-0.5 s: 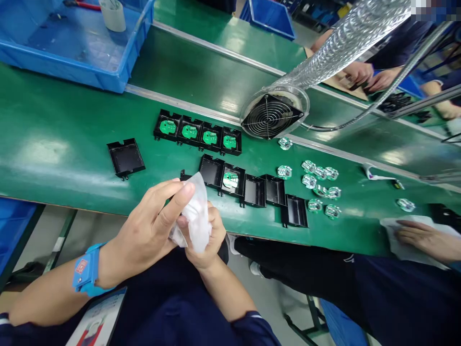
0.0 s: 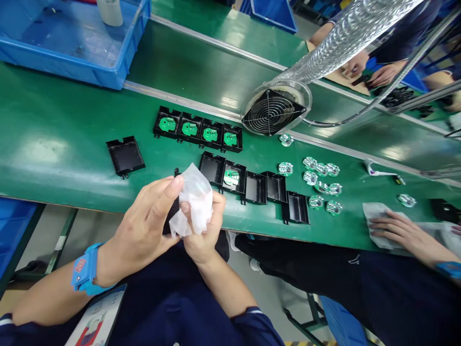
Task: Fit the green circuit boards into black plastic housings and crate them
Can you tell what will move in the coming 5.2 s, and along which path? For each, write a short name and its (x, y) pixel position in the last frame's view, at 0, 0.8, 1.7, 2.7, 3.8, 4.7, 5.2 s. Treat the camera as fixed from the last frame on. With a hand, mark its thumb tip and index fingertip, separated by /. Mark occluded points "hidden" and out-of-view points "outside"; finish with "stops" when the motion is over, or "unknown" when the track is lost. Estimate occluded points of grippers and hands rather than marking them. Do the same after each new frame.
black plastic housing: (174, 208) (169, 206) (166, 199) (160, 205) (166, 198) (163, 196) (164, 191)
white cleaning cloth: (194, 201) (195, 207) (178, 219) (177, 216) (180, 202) (188, 198) (185, 206)
left hand: (178, 217)/(179, 182) (176, 223)/(159, 164) (170, 208)/(181, 173) (169, 211)/(166, 165) (173, 208)/(165, 167) (175, 209)/(158, 162) (173, 206)/(174, 173)
right hand: (184, 207)/(197, 201) (194, 209)/(187, 206) (173, 218)/(170, 215) (180, 228)/(173, 213) (184, 202)/(182, 203) (203, 193)/(199, 191) (171, 211)/(181, 202)

